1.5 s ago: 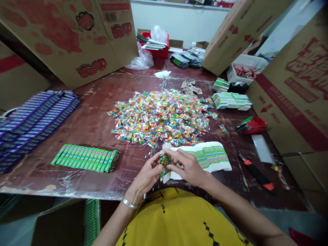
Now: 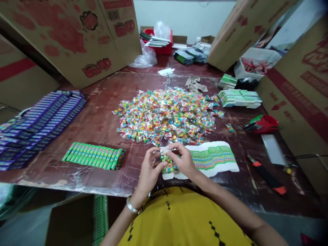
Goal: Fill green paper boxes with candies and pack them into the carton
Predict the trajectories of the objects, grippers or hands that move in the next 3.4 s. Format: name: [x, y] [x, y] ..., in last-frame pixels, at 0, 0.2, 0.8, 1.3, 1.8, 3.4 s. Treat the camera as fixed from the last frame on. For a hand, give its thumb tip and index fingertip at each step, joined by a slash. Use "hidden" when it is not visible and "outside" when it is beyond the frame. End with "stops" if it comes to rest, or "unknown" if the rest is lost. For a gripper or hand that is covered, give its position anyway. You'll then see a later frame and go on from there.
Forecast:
green paper candy box: [167, 164] [167, 165] [165, 164] [160, 161] [159, 157] [165, 162]
left hand: [166, 161]/[160, 151] [166, 162]/[158, 151] [164, 162]/[160, 151] [159, 160]/[151, 156] [162, 162]/[160, 157] [167, 166]/[165, 158]
right hand: [168, 153]/[169, 151] [165, 154]/[168, 153] [165, 161]/[165, 155] [179, 141]/[182, 137] [183, 135]/[181, 129] [168, 157]/[169, 160]

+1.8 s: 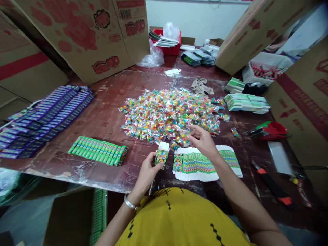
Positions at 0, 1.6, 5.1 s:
green paper candy box: [161, 156] [168, 162] hidden
left hand: [164, 162]/[162, 157] [169, 166]/[167, 158] unknown
right hand: [187, 136]/[185, 130] [171, 157]/[171, 161] unknown

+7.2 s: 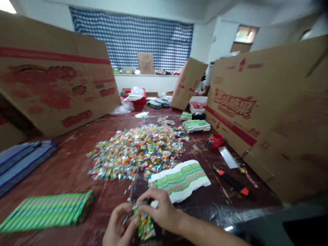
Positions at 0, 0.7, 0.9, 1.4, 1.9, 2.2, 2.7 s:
green paper candy box: [145, 223] [140, 227] [140, 221] [104, 207] [91, 200] [92, 203] [92, 203]
left hand: [138, 214]/[130, 208] [136, 222]/[136, 209] [133, 218]/[132, 207] [107, 214]/[105, 208] [104, 201]/[91, 197] [159, 201]/[146, 189] [157, 201]/[145, 189]
right hand: [139, 208]/[139, 202] [139, 224]/[138, 212] [144, 245]/[133, 205] [126, 233]/[119, 197] [156, 176]/[155, 175] [155, 185]/[153, 179] [154, 182]/[154, 174]

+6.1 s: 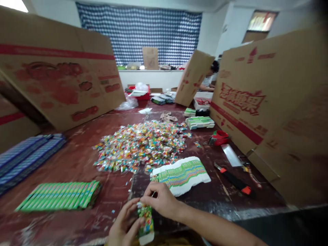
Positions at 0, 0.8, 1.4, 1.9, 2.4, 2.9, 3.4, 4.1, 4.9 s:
green paper candy box: [146, 221] [135, 202] [137, 207] [136, 207] [132, 217] [130, 215] [117, 203] [95, 196] [95, 196]
wrapped colorful candy: hidden [164, 147] [141, 198] hidden hidden hidden hidden hidden hidden
left hand: [145, 215]/[138, 204] [136, 210]/[135, 205] [141, 207]/[138, 197] [138, 210]/[131, 194] [137, 212]/[127, 204] [136, 215]/[132, 198] [121, 204]/[117, 198] [156, 196]/[144, 180] [152, 192]/[148, 191]
right hand: [140, 202]/[145, 204] [163, 149]/[165, 150] [141, 187]/[140, 192] [141, 196]/[140, 194] [134, 199]/[138, 196] [132, 196]/[138, 198] [129, 220]/[122, 188] [156, 177]/[155, 172] [152, 179]/[153, 180]

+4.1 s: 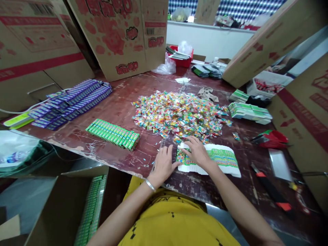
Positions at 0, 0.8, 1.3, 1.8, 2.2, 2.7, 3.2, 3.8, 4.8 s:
green paper candy box: [182, 156] [183, 157] [178, 169] [172, 162] [172, 165] [172, 170] [170, 170] [163, 165] [174, 159]
wrapped colorful candy: hidden hidden hidden hidden hidden hidden hidden [203, 138] [174, 145]
left hand: [180, 164]/[173, 146] [182, 160]/[177, 157] [180, 176]/[185, 162] [172, 159]/[171, 155] [172, 165]/[170, 153] [170, 166]/[163, 155] [169, 166]/[168, 153] [161, 160]/[156, 154] [175, 163]/[174, 156]
right hand: [184, 149]/[183, 144] [184, 149]/[185, 151] [183, 170]/[182, 167] [179, 162]/[179, 151] [177, 159]/[175, 153] [172, 158]/[175, 157] [173, 157]/[175, 160] [207, 139]/[203, 139] [178, 145]/[175, 143]

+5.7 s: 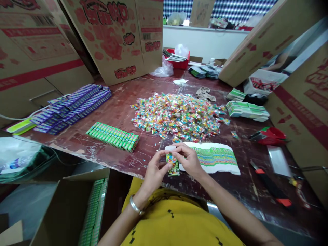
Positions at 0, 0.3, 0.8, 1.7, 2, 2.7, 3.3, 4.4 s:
green paper candy box: [173, 164] [171, 164] [168, 165] [136, 142] stops
green paper candy box: [181, 156] [181, 156] [181, 156] [181, 156] [181, 156] [182, 156] [184, 158] [173, 167]
left hand: [173, 164]/[169, 153] [170, 163]/[163, 153] [167, 163]/[165, 152] [148, 145]/[141, 137] [181, 164]/[173, 150] [181, 164]/[173, 150] [180, 163]/[179, 162] [175, 168]/[178, 166]
right hand: [174, 153]/[173, 153] [169, 154]/[172, 152] [168, 164]/[167, 154] [187, 145]/[186, 142] [182, 151]/[182, 145] [181, 155]/[182, 149] [183, 153]/[186, 153] [181, 166]/[180, 159]

